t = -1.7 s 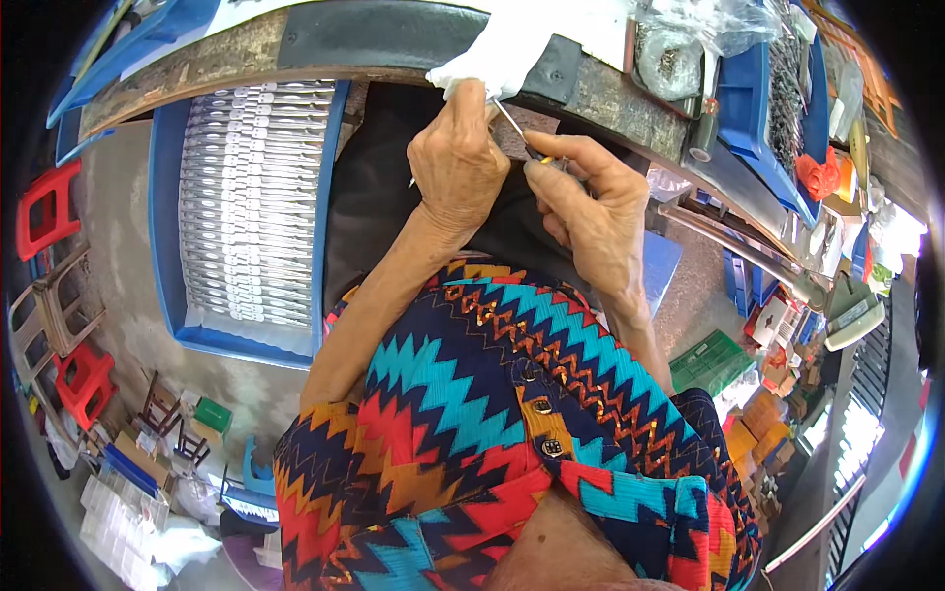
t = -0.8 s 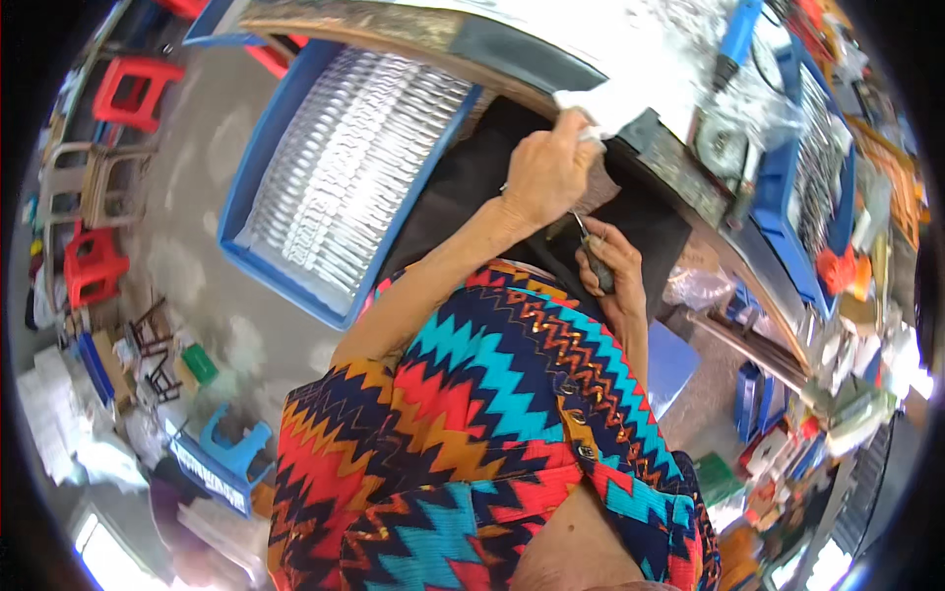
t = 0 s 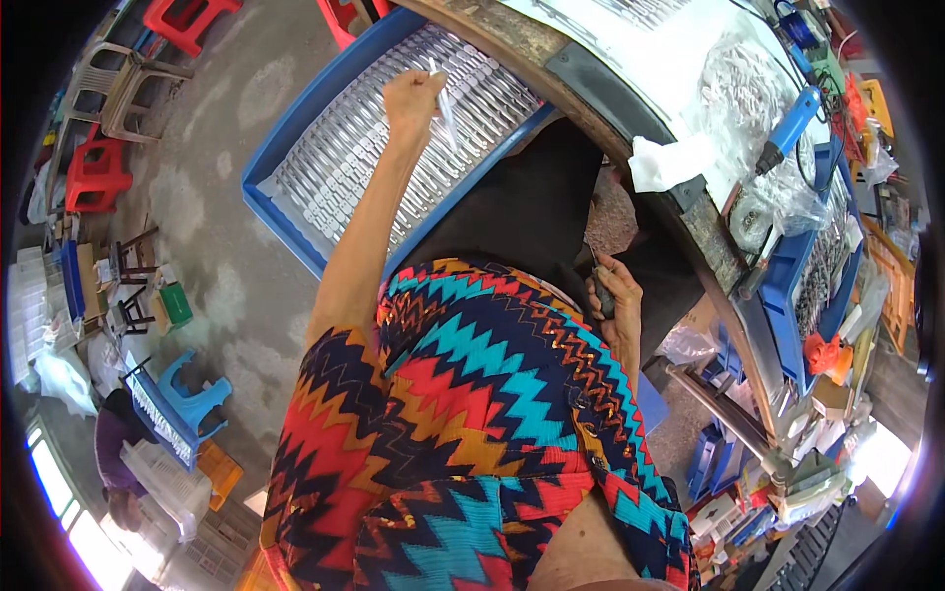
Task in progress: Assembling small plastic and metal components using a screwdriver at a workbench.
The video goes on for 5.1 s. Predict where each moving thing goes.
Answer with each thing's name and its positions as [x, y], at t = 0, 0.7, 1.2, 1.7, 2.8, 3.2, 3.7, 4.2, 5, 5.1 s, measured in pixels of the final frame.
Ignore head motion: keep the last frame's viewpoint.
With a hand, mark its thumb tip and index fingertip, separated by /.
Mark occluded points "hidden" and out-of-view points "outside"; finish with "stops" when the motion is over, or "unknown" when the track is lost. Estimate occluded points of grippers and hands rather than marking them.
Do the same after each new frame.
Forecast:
screwdriver with gray and yellow handle: [600, 284] [600, 287] [599, 288] [599, 284] [592, 273] [591, 273] [601, 272] [647, 285] [667, 249] [667, 249]
slim metal component with white plastic tip: [443, 106] [494, 80] hidden hidden hidden hidden hidden hidden hidden hidden
slim metal component with white plastic tip: hidden hidden hidden hidden hidden hidden [631, 122] [639, 182] stops
left hand: [444, 79]/[440, 86] [493, 58]/[492, 66] [501, 56]/[500, 55] [529, 91]/[504, 76] [595, 45]/[606, 42] [597, 32]/[608, 26] [629, 132]/[632, 126] [645, 191]/[644, 187] [637, 189]/[636, 194] [638, 189]/[637, 193]
right hand: [604, 270]/[599, 258] [602, 269]/[597, 258] [601, 268]/[597, 258] [602, 268]/[597, 257] [597, 267]/[592, 255] [596, 269]/[590, 257] [597, 281]/[596, 264] [638, 299]/[643, 271] [661, 260]/[664, 236] [661, 261]/[665, 237]

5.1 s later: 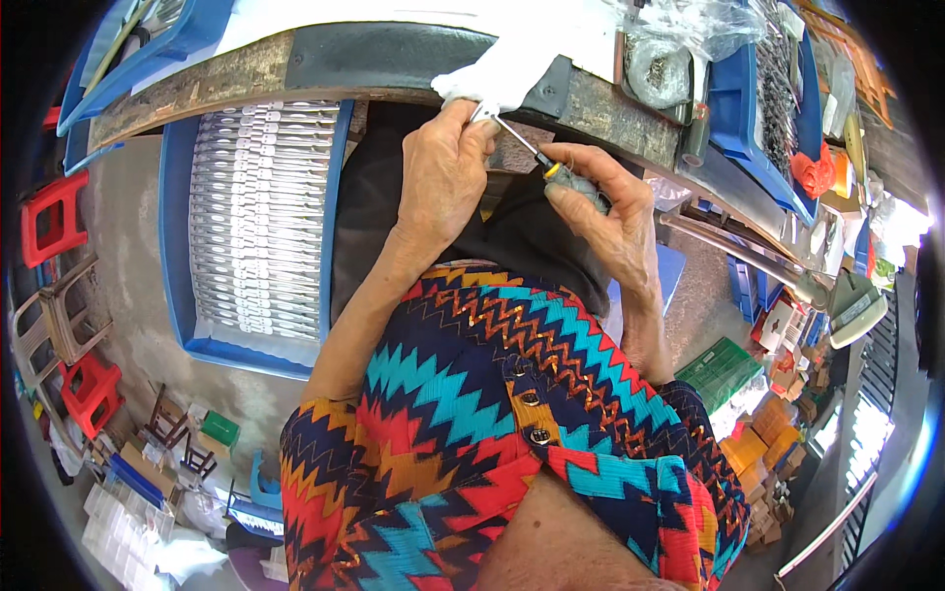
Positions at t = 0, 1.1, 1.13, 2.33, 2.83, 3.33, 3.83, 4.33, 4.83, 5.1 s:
screwdriver with gray and yellow handle: [557, 173] [558, 177] [558, 175] [554, 188] [543, 182] [530, 167] [507, 132] [511, 136] [547, 182] [535, 171]
left hand: [483, 122]/[489, 123] [494, 129]/[485, 120] [493, 129]/[484, 120] [483, 126]/[481, 112] [480, 108]/[477, 111] [480, 113]/[472, 103] [488, 112]/[479, 102] [491, 119]/[481, 113] [487, 115]/[479, 110] [484, 113]/[474, 105]
right hand: [555, 194]/[548, 158] [555, 198]/[550, 164] [559, 191]/[547, 160] [559, 173]/[538, 158] [545, 179]/[524, 161] [530, 176]/[520, 149] [542, 186]/[532, 150] [542, 197]/[523, 148] [550, 164]/[526, 146] [533, 181]/[521, 149]

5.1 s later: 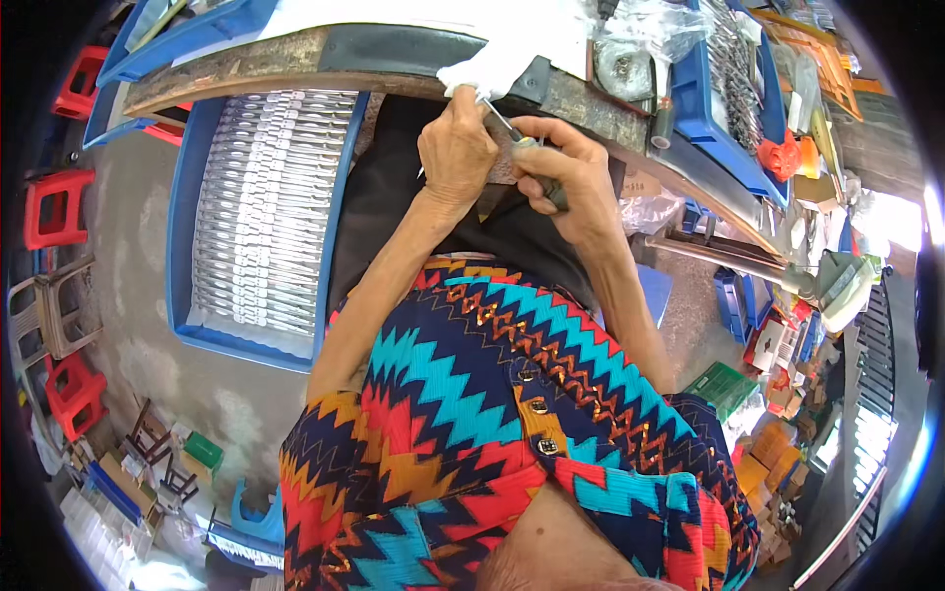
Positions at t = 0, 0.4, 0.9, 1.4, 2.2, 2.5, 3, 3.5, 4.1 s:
screwdriver with gray and yellow handle: [527, 146] [523, 145] [531, 162] [522, 158] [525, 146] [503, 117] [523, 150] [532, 155] [547, 142]
right hand: [525, 152]/[514, 131] [514, 150]/[513, 133] [525, 137]/[515, 127] [519, 151]/[512, 135] [517, 154]/[517, 132] [517, 157]/[519, 133] [515, 159]/[516, 134] [522, 149]/[517, 133] [538, 123]/[532, 103]

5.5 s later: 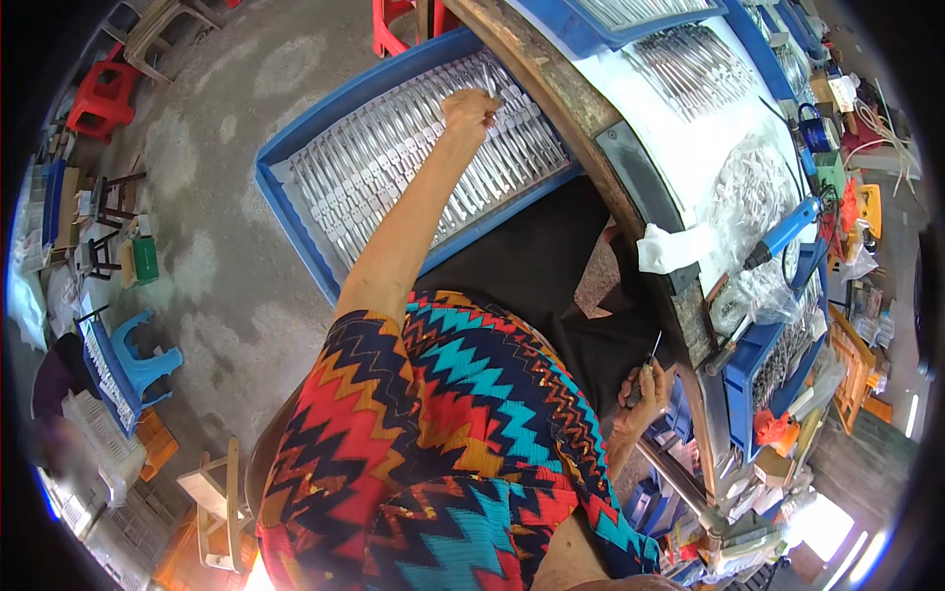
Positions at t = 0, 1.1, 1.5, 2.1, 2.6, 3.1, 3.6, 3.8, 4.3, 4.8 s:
screwdriver with gray and yellow handle: [644, 372] [645, 372] [644, 373] [643, 369] [639, 366] [638, 368] [636, 367] [631, 364] [637, 341] [646, 320]
slim metal component with white plastic tip: [489, 92] [501, 78] [491, 72] hidden hidden hidden hidden hidden hidden hidden
slim metal component with white plastic tip: hidden hidden hidden hidden hidden hidden [686, 163] [650, 243] [642, 258] [643, 257]
left hand: [501, 102]/[492, 97] [501, 79]/[491, 80] [502, 79]/[489, 80] [502, 91]/[499, 80] [659, 89]/[667, 85] [656, 102]/[663, 97] [687, 169]/[695, 156] [651, 252]/[656, 236] [643, 264]/[639, 269] [646, 263]/[634, 274]
right hand: [647, 370]/[651, 358] [649, 368]/[649, 356] [648, 369]/[648, 357] [648, 368]/[648, 355] [642, 369]/[641, 358] [639, 369]/[640, 357] [633, 370]/[636, 360] [627, 369]/[631, 355] [632, 349]/[636, 332] [639, 328]/[647, 311]

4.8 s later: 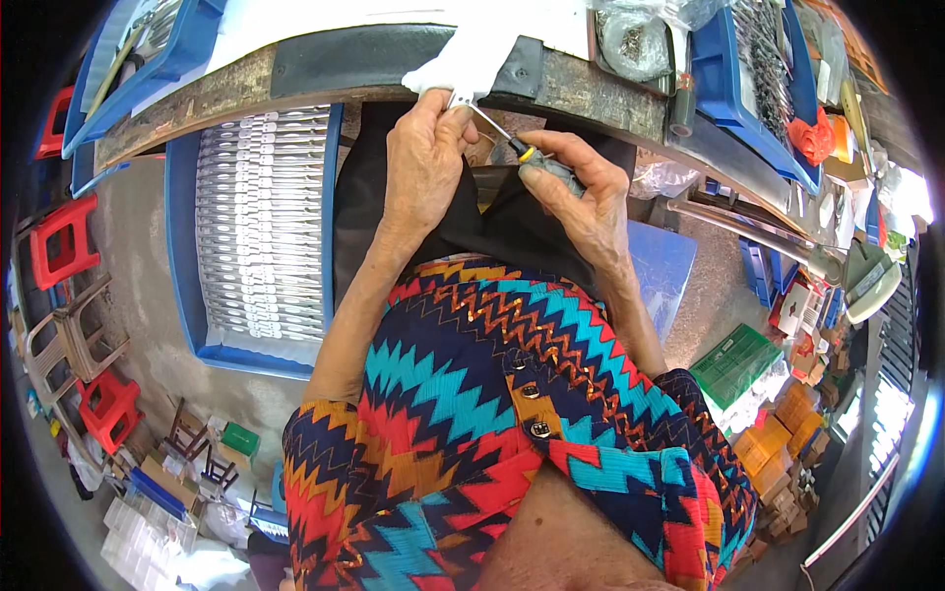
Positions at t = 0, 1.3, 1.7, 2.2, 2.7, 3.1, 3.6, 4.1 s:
screwdriver with gray and yellow handle: [532, 157] [507, 128] [526, 158] [525, 153] [526, 156] [535, 172] [523, 166] [518, 160]
left hand: [466, 104]/[473, 124] [478, 122]/[464, 112] [476, 126]/[464, 114] [475, 119]/[453, 106] [471, 116]/[456, 108] [475, 116]/[459, 106] [458, 102]/[455, 99] [458, 99]/[452, 100]
right hand: [529, 175]/[526, 145] [547, 178]/[524, 135] [537, 183]/[514, 139] [516, 168]/[510, 144] [512, 168]/[506, 145] [531, 154]/[516, 138] [526, 160]/[508, 142] [514, 164]/[501, 139]

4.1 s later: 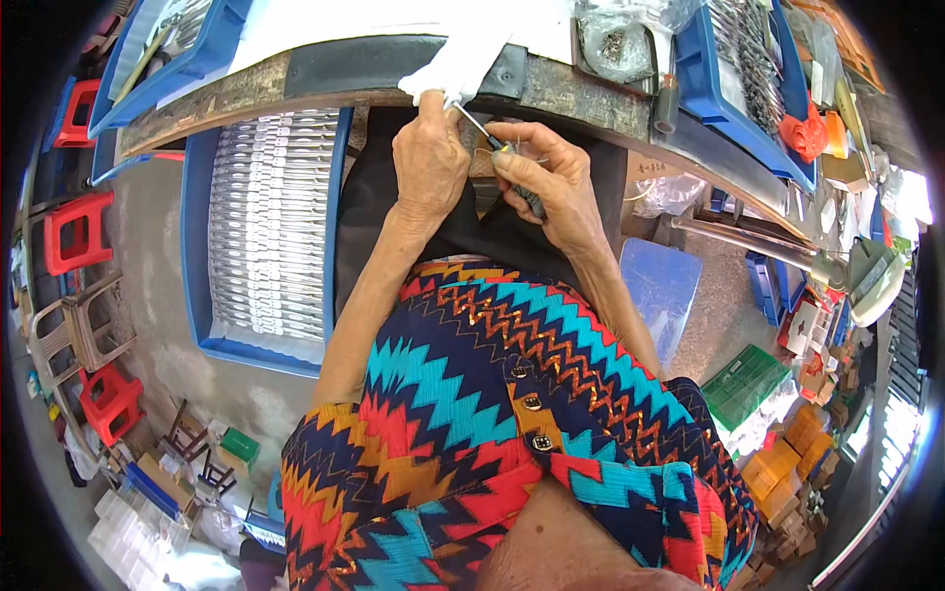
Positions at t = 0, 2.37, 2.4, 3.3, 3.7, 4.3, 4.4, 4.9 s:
screwdriver with gray and yellow handle: [505, 157] [504, 137] [502, 139] [517, 168] [828, 452] hidden hidden hidden
slim metal component with white plastic tip: [450, 102] [461, 92] [462, 94] [462, 92] [452, 95] [479, 168] [489, 170] [488, 169]
left hand: [452, 103]/[447, 105] [462, 101]/[453, 92] [462, 101]/[454, 93] [463, 99]/[457, 95] [454, 105]/[453, 103] [478, 174]/[469, 180] [488, 177]/[478, 182] [491, 178]/[491, 166]
right hand: [500, 159]/[490, 138] [492, 153]/[490, 128] [492, 154]/[489, 129] [517, 151]/[497, 134] [808, 467]/[839, 463] outside/[763, 569] [760, 588]/[770, 562] [792, 555]/[791, 533]

